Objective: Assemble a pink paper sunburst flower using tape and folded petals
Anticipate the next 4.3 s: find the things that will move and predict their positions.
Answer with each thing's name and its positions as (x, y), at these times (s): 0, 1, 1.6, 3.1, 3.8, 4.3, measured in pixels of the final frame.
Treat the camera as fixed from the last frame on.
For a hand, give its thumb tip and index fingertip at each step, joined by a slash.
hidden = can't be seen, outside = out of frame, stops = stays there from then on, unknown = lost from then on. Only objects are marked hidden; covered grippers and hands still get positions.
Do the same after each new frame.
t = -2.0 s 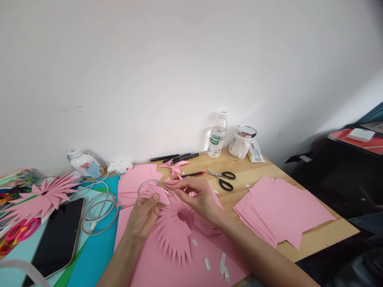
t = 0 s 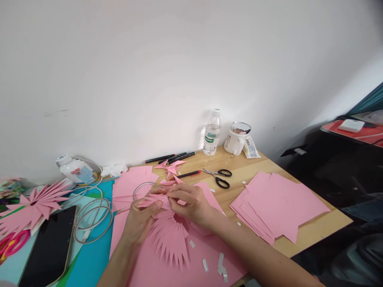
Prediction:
fan-shaped cluster of pink folded petals: (158, 200) (157, 201) (144, 192) (153, 194) (161, 195) (161, 195)
single folded pink petal: (168, 183) (168, 183) (168, 183) (181, 182) (185, 192) (182, 188)
left hand: (165, 204)/(159, 208) (162, 203)/(157, 208) (145, 193)/(144, 189) (160, 195)/(156, 195) (169, 203)/(165, 200) (168, 201)/(163, 199)
right hand: (173, 195)/(168, 202) (169, 197)/(171, 205) (197, 215)/(202, 223) (182, 188)/(180, 181) (170, 206)/(170, 202) (171, 204)/(172, 197)

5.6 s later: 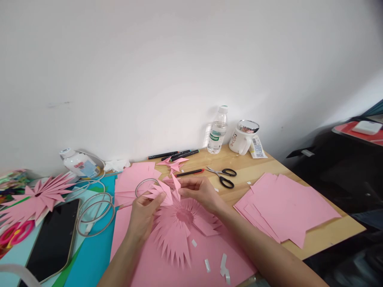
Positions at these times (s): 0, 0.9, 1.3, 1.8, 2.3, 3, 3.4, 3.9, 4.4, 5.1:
left hand: (166, 195)/(161, 198) (168, 196)/(164, 195) (170, 197)/(165, 196) (172, 201)/(166, 193) (174, 201)/(167, 195) (171, 197)/(167, 196) (171, 196)/(166, 194) (172, 197)/(167, 192) (172, 201)/(166, 193) (175, 200)/(169, 192)
right hand: (179, 193)/(173, 184) (177, 197)/(172, 189) (176, 198)/(172, 191) (176, 197)/(172, 191) (175, 203)/(170, 190) (175, 204)/(170, 189) (178, 209)/(167, 181) (175, 209)/(168, 184) stops

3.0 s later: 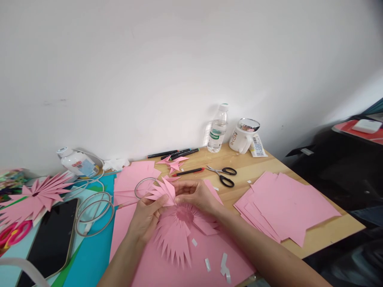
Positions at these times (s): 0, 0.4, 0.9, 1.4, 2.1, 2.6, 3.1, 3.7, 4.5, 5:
fan-shaped cluster of pink folded petals: (165, 192) (164, 192) (165, 193) (165, 192) (164, 193) (163, 194) (165, 200) (170, 195) (209, 189) (213, 222)
left hand: (171, 196)/(167, 195) (170, 195)/(165, 193) (171, 196)/(167, 191) (172, 200)/(166, 192) (175, 200)/(168, 191) (176, 200)/(169, 195) (178, 205)/(171, 206) (183, 200)/(174, 204) (176, 217)/(179, 191) (166, 221)/(176, 202)
right hand: (175, 203)/(169, 188) (178, 208)/(167, 180) (175, 208)/(168, 183) (174, 209)/(168, 184) (173, 209)/(168, 184) (173, 212)/(167, 185) (176, 203)/(177, 203) (177, 202)/(184, 197) (212, 191)/(215, 195) (215, 220)/(227, 225)

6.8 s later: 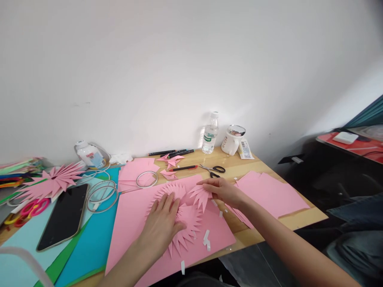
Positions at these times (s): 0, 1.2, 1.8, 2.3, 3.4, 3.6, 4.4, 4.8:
fan-shaped cluster of pink folded petals: (200, 195) outside (198, 214) (186, 190) (181, 183) (182, 185) (184, 181) (182, 191)
clump of white tape backing strips: (206, 240) outside hidden hidden hidden hidden hidden hidden
left hand: (183, 225)/(182, 202) (187, 225)/(192, 205) (184, 221)/(185, 201) (157, 168)/(157, 163) (177, 182)/(173, 171) (180, 183)/(178, 177) (178, 190)/(177, 178) (180, 183)/(182, 181)
right hand: (202, 187)/(197, 187) (233, 270)/(212, 265) (203, 207)/(194, 202) (194, 191)/(185, 178) (185, 188)/(184, 186) (186, 188)/(185, 187) (184, 182)/(185, 183) (182, 185)/(182, 181)

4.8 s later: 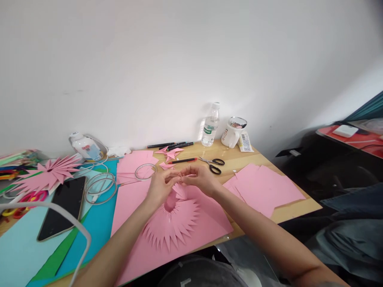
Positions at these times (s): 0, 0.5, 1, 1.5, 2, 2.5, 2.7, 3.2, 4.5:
fan-shaped cluster of pink folded petals: (181, 184) (186, 174) (189, 182) (183, 183) (182, 184) (183, 185) (182, 185) (177, 187) (177, 186)
left hand: (179, 177)/(181, 175) (176, 178)/(173, 163) (179, 209)/(184, 196) (179, 209)/(178, 198) (178, 208)/(179, 198) (177, 208)/(179, 202) (177, 208)/(179, 201) (177, 210)/(179, 200) (177, 210)/(175, 187)
right hand: (181, 178)/(181, 175) (185, 171)/(190, 175) (189, 180)/(189, 172) (182, 182)/(185, 177) (183, 181)/(184, 176) (186, 186)/(182, 175) (185, 187)/(182, 174) (186, 194)/(178, 193) (181, 193)/(177, 192)

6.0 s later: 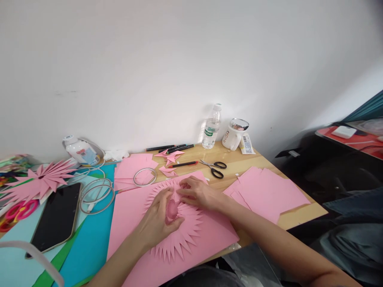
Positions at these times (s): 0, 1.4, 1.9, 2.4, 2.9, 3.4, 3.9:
left hand: (178, 217)/(176, 192) (178, 213)/(181, 198) (178, 208)/(181, 197) (180, 203)/(180, 197) (176, 202)/(171, 185) (176, 206)/(174, 190) (175, 210)/(172, 190)
right hand: (182, 199)/(180, 197) (188, 210)/(181, 195) (188, 204)/(181, 194) (189, 202)/(181, 194) (190, 200)/(181, 193) (179, 224)/(176, 196) (180, 224)/(176, 197)

